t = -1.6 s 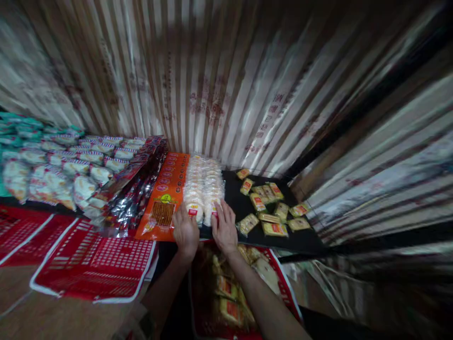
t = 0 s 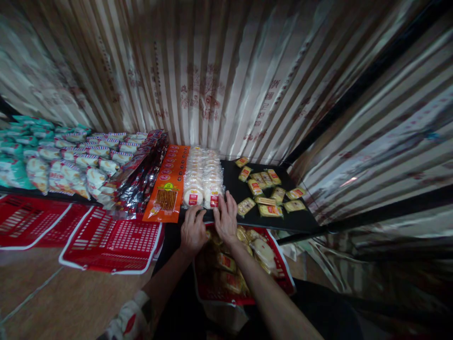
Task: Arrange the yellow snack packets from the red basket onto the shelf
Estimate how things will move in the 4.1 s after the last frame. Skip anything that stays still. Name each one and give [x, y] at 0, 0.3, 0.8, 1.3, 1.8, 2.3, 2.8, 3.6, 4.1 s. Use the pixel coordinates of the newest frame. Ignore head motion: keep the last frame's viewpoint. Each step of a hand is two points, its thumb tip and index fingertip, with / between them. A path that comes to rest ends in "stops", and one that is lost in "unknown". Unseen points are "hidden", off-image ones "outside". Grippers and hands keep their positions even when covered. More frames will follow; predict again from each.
round white rice cracker packet: [261, 247] [261, 247] [262, 246] [246, 251] [234, 258] [230, 259] [224, 253] [212, 217] [214, 206]
left hand: [201, 221]/[206, 212] [218, 254]/[226, 250] [232, 272]/[241, 266] [228, 261]/[229, 245] unknown
right hand: [217, 210]/[220, 197] [234, 248]/[232, 235] [263, 257]/[259, 250] [254, 254]/[249, 245] [240, 266]/[234, 262] [241, 261]/[236, 261] [237, 242]/[236, 251] [218, 219]/[219, 218] [221, 205]/[223, 201]

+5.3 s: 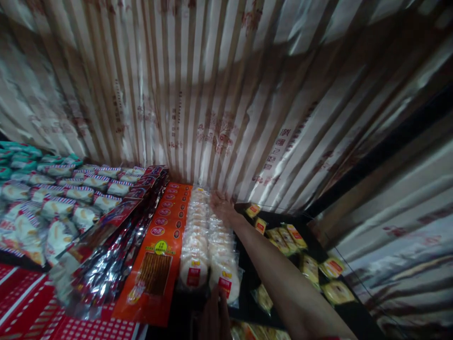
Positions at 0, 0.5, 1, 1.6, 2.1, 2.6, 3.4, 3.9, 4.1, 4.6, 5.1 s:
round white rice cracker packet: outside outside outside outside outside outside outside outside outside [195, 324] [187, 274]
right hand: [211, 201]/[211, 194] [212, 199]/[211, 196] [201, 226]/[196, 216] [201, 263]/[195, 247] outside unknown

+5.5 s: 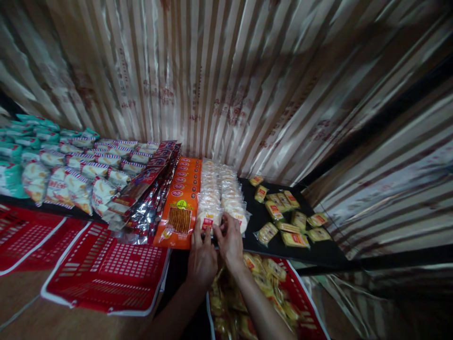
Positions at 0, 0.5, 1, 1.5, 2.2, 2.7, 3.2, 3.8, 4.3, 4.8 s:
left hand: [209, 246]/[211, 226] [211, 246]/[211, 228] [212, 245]/[215, 227] [215, 239]/[216, 221] [215, 237]/[216, 221] unknown
right hand: [219, 224]/[223, 214] [196, 194]/[195, 194] [202, 179]/[202, 177] [204, 174]/[205, 172] [202, 168]/[205, 172] [208, 161]/[208, 160] [213, 160]/[211, 159] [261, 222]/[256, 215] [264, 208]/[257, 203] [287, 283]/[280, 273]

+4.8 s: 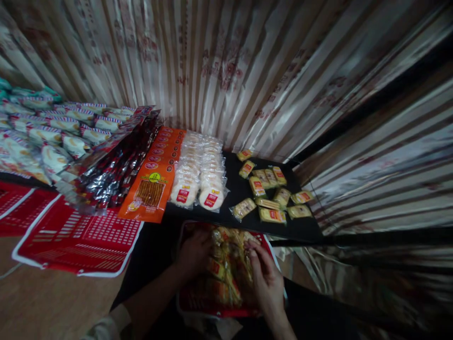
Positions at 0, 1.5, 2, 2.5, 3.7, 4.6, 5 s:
round white rice cracker packet: [183, 195] [183, 195] [183, 195] [183, 195] [183, 195] [188, 189] [188, 186]
yellow snack packet: hidden [236, 339] [238, 311] [224, 276] [236, 270] hidden hidden
left hand: [207, 248]/[214, 242] [223, 313]/[223, 311] [227, 310]/[218, 285] [219, 271]/[212, 267] [229, 267]/[227, 258] [187, 190]/[177, 176] [189, 187]/[179, 176]
right hand: [252, 253]/[248, 244] outside/[240, 335] [247, 322]/[241, 312] [239, 276]/[232, 270] unknown

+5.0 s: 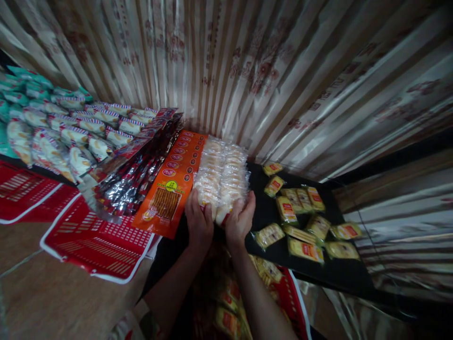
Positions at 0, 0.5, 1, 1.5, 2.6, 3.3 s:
left hand: [207, 205]/[196, 191] [219, 214]/[205, 195] [228, 218]/[212, 197] [229, 216]/[210, 194] [227, 211]/[209, 190] [228, 212]/[211, 192]
right hand: [241, 201]/[251, 193] [243, 202]/[252, 194] [249, 207]/[253, 195] [234, 146]/[236, 141] [208, 136]/[210, 133] [213, 129]/[212, 132]

